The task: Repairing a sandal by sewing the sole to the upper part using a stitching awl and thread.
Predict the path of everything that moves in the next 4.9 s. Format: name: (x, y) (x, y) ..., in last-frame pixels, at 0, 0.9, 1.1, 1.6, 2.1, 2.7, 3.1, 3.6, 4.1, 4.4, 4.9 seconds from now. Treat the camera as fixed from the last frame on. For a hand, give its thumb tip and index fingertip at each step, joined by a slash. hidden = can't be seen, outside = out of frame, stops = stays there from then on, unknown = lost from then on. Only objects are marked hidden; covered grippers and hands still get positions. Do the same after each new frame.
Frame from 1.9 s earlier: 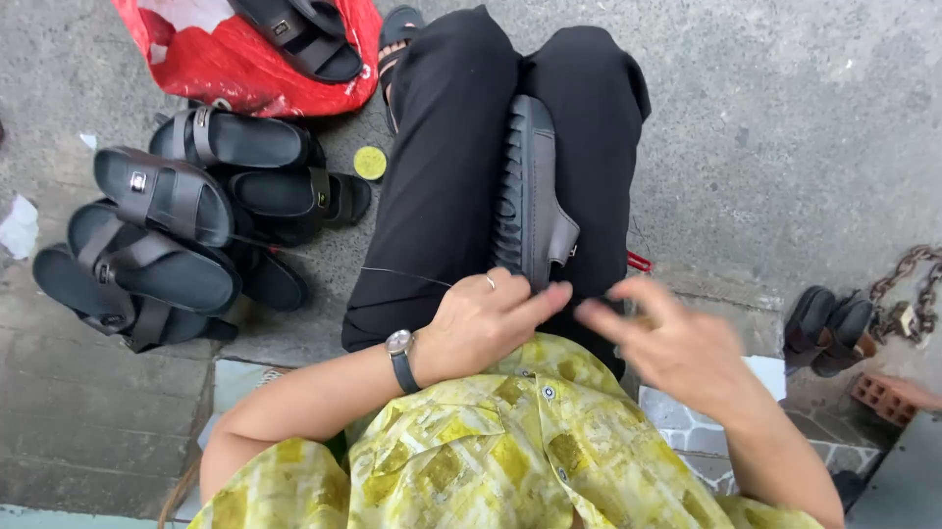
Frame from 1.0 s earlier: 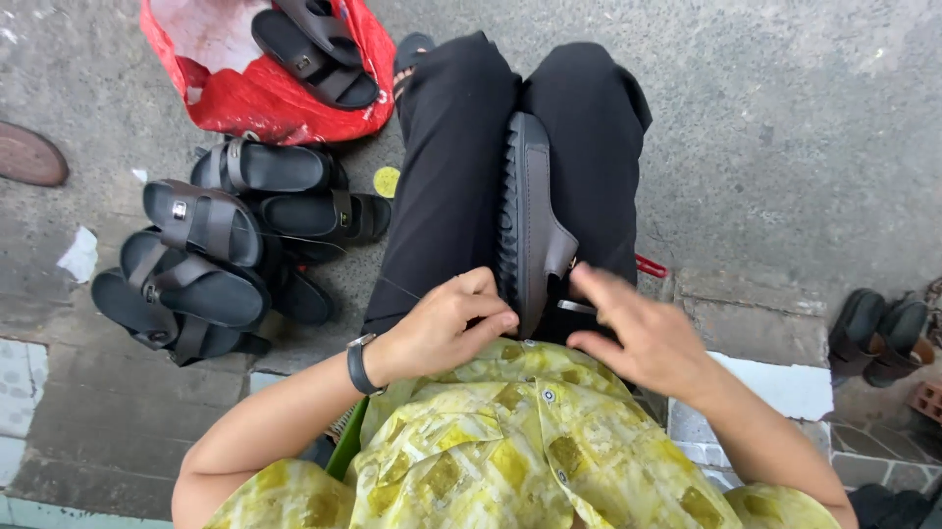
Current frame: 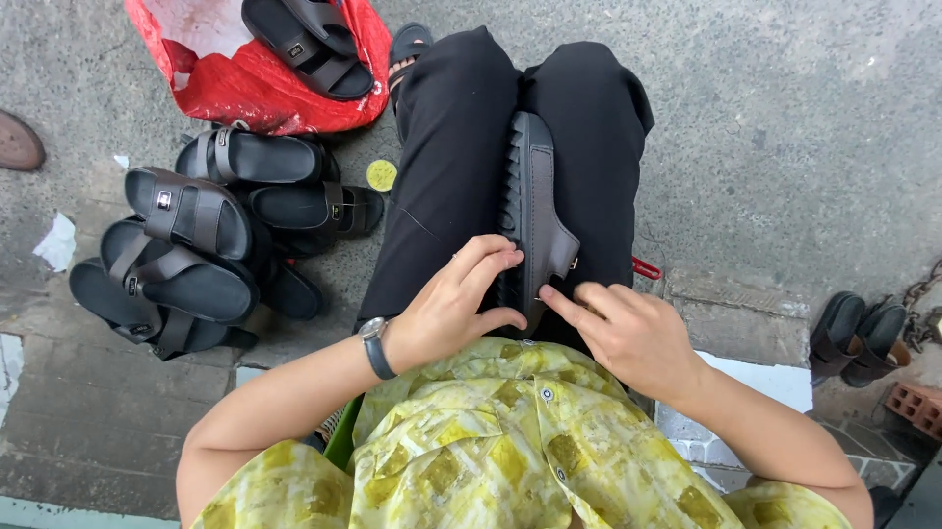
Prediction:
wooden-handled stitching awl: (583, 300) (598, 308) (634, 319) (583, 308) (594, 313) (582, 311) (573, 310) (579, 297) (570, 300) (565, 301) (582, 306)
thin sewing thread: (421, 225) (408, 276) (421, 276) (425, 278) (448, 276) (397, 282) (365, 130) (414, 212) (407, 255) (403, 280) (416, 274)
left hand: (527, 317)/(520, 251) (533, 311)/(522, 288) (549, 313)/(551, 295) (552, 319)/(548, 319) (541, 345)/(532, 340) (506, 285)/(530, 297) (449, 138)/(450, 163) (527, 316)/(521, 233) (519, 325)/(510, 319) (523, 313)/(518, 284) (541, 319)/(530, 327)
right hand: (584, 312)/(543, 288) (590, 321)/(559, 294) (629, 330)/(587, 310) (579, 315)/(568, 306) (603, 324)/(592, 312) (582, 340)/(573, 305) (576, 317)/(548, 291) (582, 305)/(541, 281) (558, 314)/(555, 290) (569, 310)/(552, 286) (583, 316)/(568, 304)

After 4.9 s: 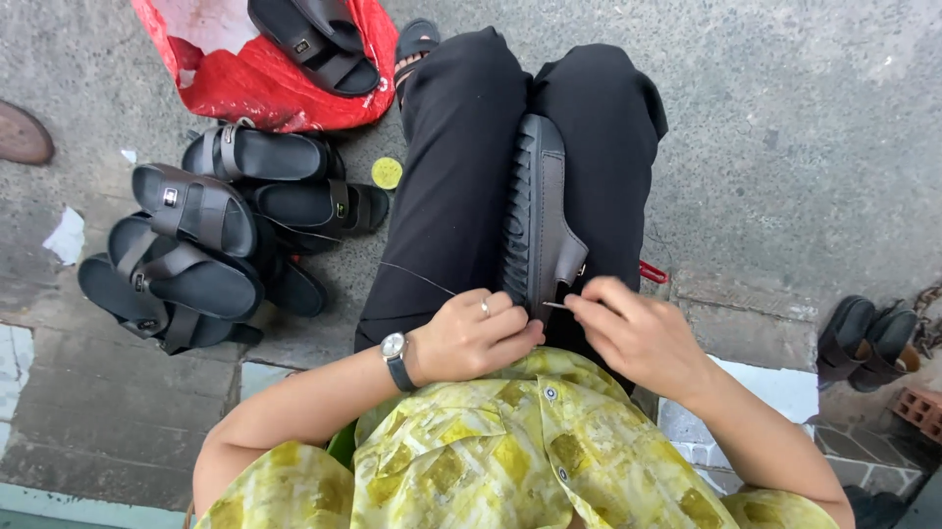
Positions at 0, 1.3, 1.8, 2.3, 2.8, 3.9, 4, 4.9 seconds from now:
wooden-handled stitching awl: (586, 309) (853, 319) (595, 333) (600, 304) (558, 295) (592, 311) (613, 343) hidden
thin sewing thread: (419, 276) (402, 278) (410, 255) (420, 230) (420, 230) (426, 277) (426, 274) (600, 279)
left hand: (544, 322)/(534, 330) (523, 332)/(511, 288) (489, 161)/(517, 212) (540, 328)/(531, 234) (541, 334)/(527, 232) (549, 328)/(538, 340) (548, 326)/(528, 344) (512, 304)/(496, 256)
right hand: (586, 318)/(571, 307) (817, 299)/(811, 296) (576, 322)/(555, 313) (596, 313)/(554, 287) (574, 310)/(540, 282) (592, 324)/(570, 307) (619, 357)/(602, 342) (857, 236)/(791, 195)

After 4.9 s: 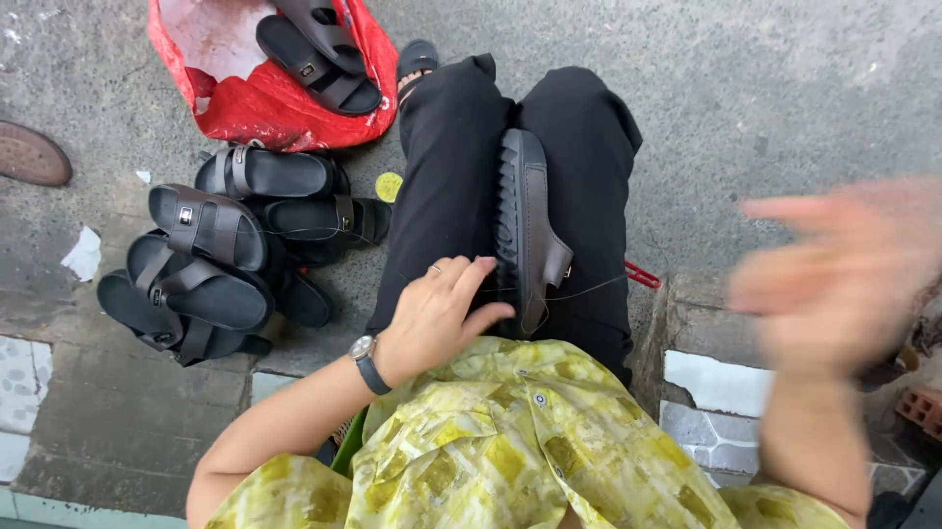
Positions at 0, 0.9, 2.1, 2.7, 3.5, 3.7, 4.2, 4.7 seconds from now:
wooden-handled stitching awl: hidden (593, 303) (573, 296) (634, 306) (684, 276) (655, 285) (595, 304) (551, 295)
thin sewing thread: (589, 289) (421, 216) (419, 254) (390, 295) (592, 285) (604, 259) (642, 180) (636, 186)
left hand: (509, 310)/(491, 262) (537, 329)/(522, 218) (524, 307)/(498, 284) (537, 315)/(523, 268) (526, 313)/(499, 271) (505, 279)/(526, 301) (468, 221)/(494, 173) (531, 326)/(513, 213)
right hand: (853, 243)/(787, 199) (587, 311)/(551, 284) (561, 314)/(561, 286) (645, 325)/(588, 293) (656, 313)/(681, 198) (605, 336)/(579, 321) (591, 317)/(554, 286) (564, 305)/(537, 282)

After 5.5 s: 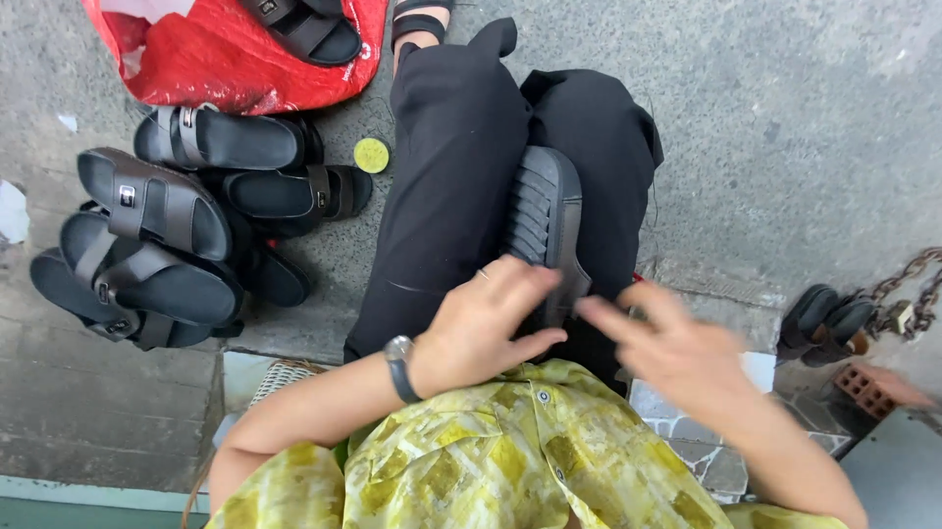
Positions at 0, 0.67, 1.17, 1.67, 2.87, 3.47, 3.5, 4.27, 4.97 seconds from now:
wooden-handled stitching awl: (636, 316) (890, 342) (582, 312) (919, 303) (595, 286) (561, 288) (565, 288) (610, 305) (617, 327)
thin sewing thread: (652, 191) (435, 286) (424, 277) (425, 275) (426, 218) (426, 218) (426, 218) (418, 279) (425, 272)
left hand: (559, 329)/(560, 275) (534, 335)/(521, 343) (547, 325)/(535, 330) (539, 329)/(521, 278) (542, 313)/(551, 206) (547, 327)/(551, 214) (548, 329)/(553, 216) (529, 298)/(520, 282) (543, 327)/(536, 319)
right hand: (630, 333)/(616, 332) outside/(931, 293) (589, 317)/(579, 304) (941, 294)/(851, 227) (595, 301)/(558, 270) (567, 294)/(558, 270) (566, 295)/(560, 272) (596, 306)/(563, 285) (846, 257)/(824, 259)

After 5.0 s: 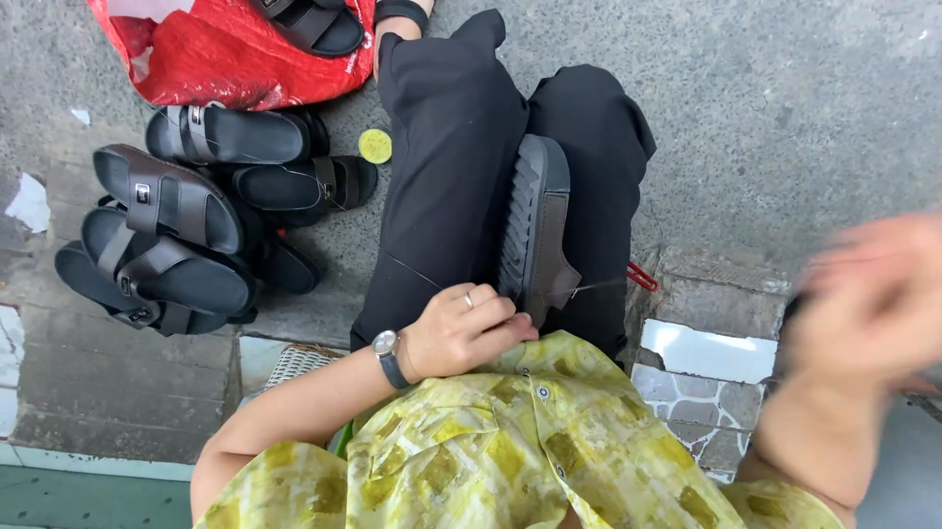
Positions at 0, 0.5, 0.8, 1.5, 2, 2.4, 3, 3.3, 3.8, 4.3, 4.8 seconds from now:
wooden-handled stitching awl: (612, 326) (616, 342) (576, 311) (550, 278) (559, 291) (614, 321) (773, 298) (619, 338) (596, 283) (588, 290) (586, 290)
thin sewing thread: (417, 273) (604, 339) (498, 232) (439, 269) (403, 291) (412, 272) (506, 281) (617, 322) (417, 203) (416, 218) (416, 218)
left hand: (534, 328)/(525, 321) (512, 270)/(531, 305) (458, 137)/(475, 188) (525, 314)/(524, 206) (509, 297)/(513, 275) (542, 304)/(552, 297) (519, 318)/(489, 283) (499, 232)/(519, 271) (495, 267)/(506, 182) (525, 314)/(524, 206) (525, 316)/(524, 208)
right hand: (854, 251)/(831, 253) (590, 332)/(571, 304) (578, 311)/(555, 289) (556, 290)/(545, 264) (558, 302)/(551, 276) (618, 328)/(585, 311) (790, 277)/(801, 193) (596, 317)/(571, 297) (591, 297)/(556, 268) (585, 302)/(549, 270) (589, 300)/(547, 273)

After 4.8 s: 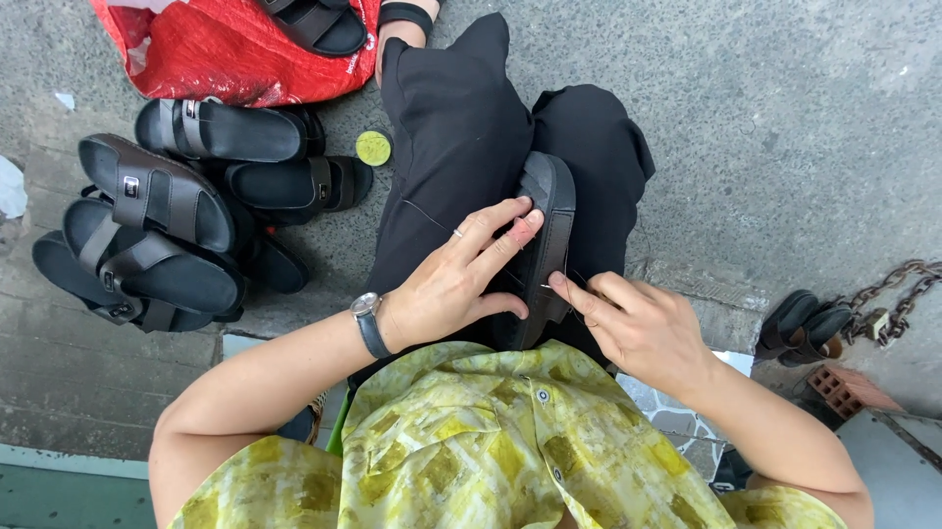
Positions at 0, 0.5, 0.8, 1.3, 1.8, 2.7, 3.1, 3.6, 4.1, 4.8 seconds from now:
wooden-handled stitching awl: (592, 294) (593, 296) (557, 283) (562, 290) (603, 335) (617, 291) (613, 291) (607, 291) (572, 282) (610, 302)
thin sewing thread: (424, 213) (424, 213) (424, 213) (388, 272) (418, 264) (413, 269) (424, 242) (438, 206) (438, 206) (410, 279)
left hand: (531, 318)/(540, 209) (533, 317)/(540, 211) (532, 322)/(541, 213) (510, 291)/(516, 283) (555, 307)/(561, 301) (532, 312)/(517, 314) (515, 106)/(533, 171) (535, 310)/(546, 210) (543, 316)/(546, 226) (542, 316)/(524, 263)
right hand: (594, 304)/(554, 275) (594, 305)/(559, 272) (560, 292)/(551, 269) (561, 294)/(551, 272) (606, 341)/(583, 325) (612, 311)/(611, 238) (584, 305)/(566, 285) (599, 299)/(562, 269) (576, 288)/(563, 270) (612, 303)/(564, 272)

